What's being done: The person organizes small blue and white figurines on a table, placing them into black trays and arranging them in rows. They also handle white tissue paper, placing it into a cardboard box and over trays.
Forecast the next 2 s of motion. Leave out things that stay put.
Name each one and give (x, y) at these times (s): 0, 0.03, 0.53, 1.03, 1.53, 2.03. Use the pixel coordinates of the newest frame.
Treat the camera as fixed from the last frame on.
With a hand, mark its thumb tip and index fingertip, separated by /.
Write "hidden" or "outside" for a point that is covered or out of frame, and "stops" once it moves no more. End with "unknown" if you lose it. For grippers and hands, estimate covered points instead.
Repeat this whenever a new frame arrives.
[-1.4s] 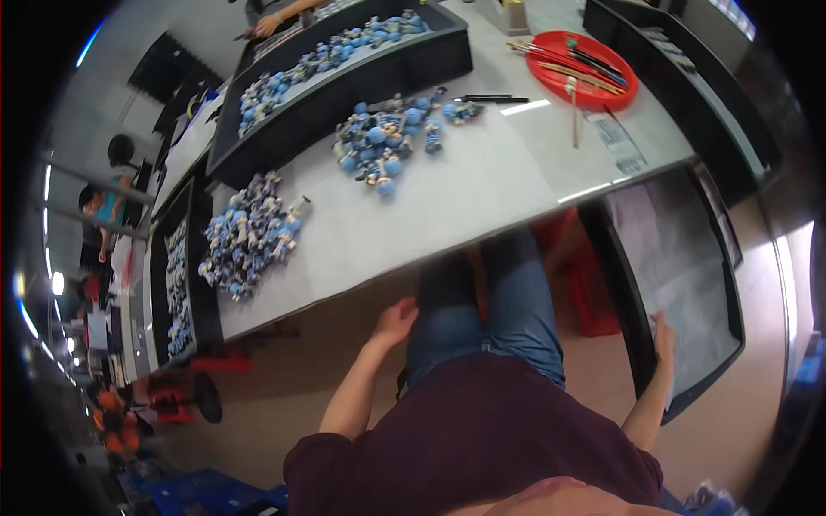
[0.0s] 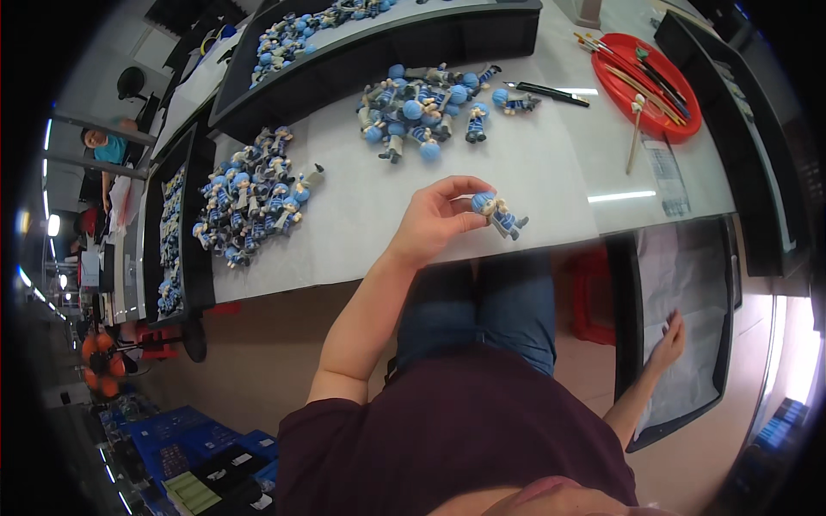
small blue and white figurine: (498, 214) (508, 217) (541, 233) stops
left hand: (482, 218)/(486, 188) (492, 223)/(498, 191) (528, 227)/(543, 207) (530, 216)/(539, 195) (531, 216)/(545, 202) (524, 208)/(541, 199)
right hand: (674, 321)/(673, 316) (674, 308)/(672, 299) (555, 246)/(548, 229) (553, 248)/(548, 232) stops

